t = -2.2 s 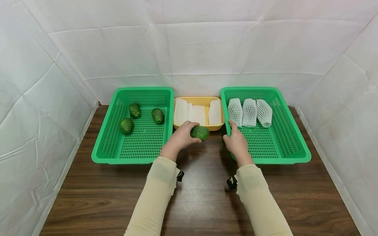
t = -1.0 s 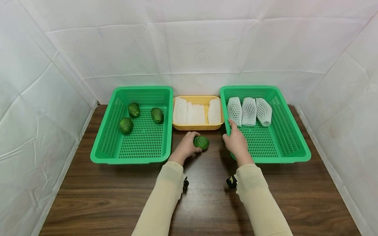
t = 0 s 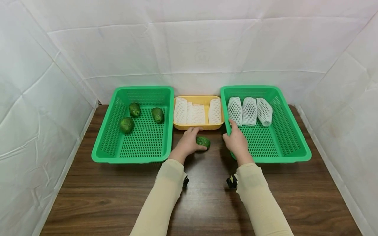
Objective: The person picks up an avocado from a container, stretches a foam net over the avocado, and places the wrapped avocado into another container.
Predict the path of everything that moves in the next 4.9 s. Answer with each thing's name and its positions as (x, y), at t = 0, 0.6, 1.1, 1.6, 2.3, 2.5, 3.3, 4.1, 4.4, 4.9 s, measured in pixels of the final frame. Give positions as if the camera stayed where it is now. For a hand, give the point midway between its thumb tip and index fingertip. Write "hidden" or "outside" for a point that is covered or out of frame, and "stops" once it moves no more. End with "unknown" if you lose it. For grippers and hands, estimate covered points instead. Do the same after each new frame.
white foam net sleeve: (215, 112) (215, 112) (215, 112) (215, 106) (214, 108) (213, 108) (204, 105) (195, 115) (191, 123) (193, 126)
left hand: (206, 136) (174, 124) stops
right hand: (228, 126) (228, 126) (213, 115) (210, 112) (212, 115) (211, 117) (209, 101) (204, 110) (197, 117) (204, 118)

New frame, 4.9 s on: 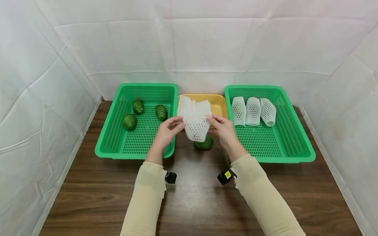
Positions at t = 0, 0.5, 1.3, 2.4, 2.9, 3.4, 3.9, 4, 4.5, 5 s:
green avocado: (204, 144) (204, 144) (202, 141) (217, 102) (205, 102) (203, 106) (196, 109) (195, 109) (190, 115) (188, 118)
white foam net sleeve: (197, 125) (187, 126) (189, 126) (189, 125) (190, 125) (190, 124) (190, 123) (189, 123) (187, 124) (186, 127)
left hand: (187, 121) (192, 125) (193, 125) (193, 126) (194, 125) (194, 125) (193, 124) stops
right hand: (208, 116) (205, 119) (200, 140) (217, 100) (211, 100) (207, 102) (201, 107) (200, 107) (196, 109) (196, 111)

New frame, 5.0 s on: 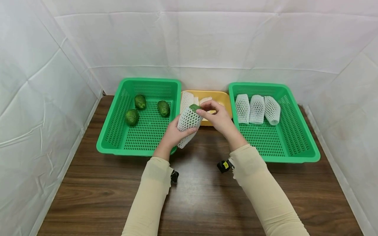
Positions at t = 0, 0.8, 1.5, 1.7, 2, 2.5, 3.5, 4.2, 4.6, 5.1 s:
green avocado: (191, 116) (190, 120) (188, 122) (188, 123) (188, 123) (190, 121) (190, 118) (193, 115) stops
white foam net sleeve: (189, 125) (188, 128) (187, 130) (187, 130) (187, 129) (191, 124) (191, 117) (193, 115) stops
right hand: (200, 109) (198, 112) (193, 117) (192, 118) (191, 119) (197, 111) (199, 108) (198, 112) stops

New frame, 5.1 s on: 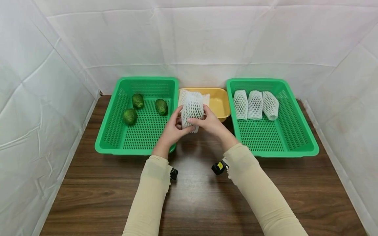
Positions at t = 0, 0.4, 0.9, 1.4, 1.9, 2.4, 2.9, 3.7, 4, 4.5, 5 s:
green avocado: (193, 113) (211, 102) (254, 100) (245, 120) (244, 125) (244, 125) (244, 125) hidden hidden hidden hidden
white foam net sleeve: (193, 113) (211, 102) (254, 100) (245, 120) (246, 124) (246, 124) (246, 124) (246, 124) (246, 124) hidden hidden
right hand: (194, 111) (213, 100) (254, 94) (249, 115) (246, 117) (245, 118) (247, 108) (231, 114) stops

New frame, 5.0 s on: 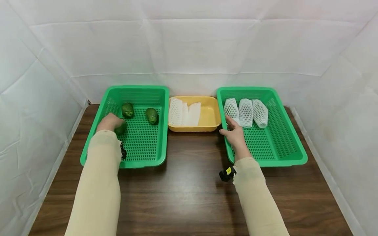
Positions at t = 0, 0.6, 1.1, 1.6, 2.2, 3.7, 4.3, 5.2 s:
green avocado: hidden (129, 130) (131, 117) (140, 103) (170, 112) (195, 129) (196, 136) (197, 146)

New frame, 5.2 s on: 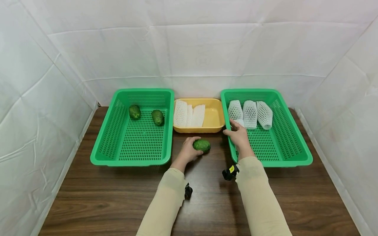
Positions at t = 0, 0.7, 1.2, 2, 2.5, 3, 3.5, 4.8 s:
white foam net sleeve: (198, 115) (198, 115) (198, 115) (199, 116) (195, 109) (176, 121) (180, 127) (186, 126)
left hand: (203, 143) (203, 135) (179, 128) (178, 129) (178, 128) (176, 122) (181, 127) (174, 124)
right hand: (227, 124) (228, 124) (226, 119) (200, 120) (201, 110) (182, 125) (185, 124) (200, 120)

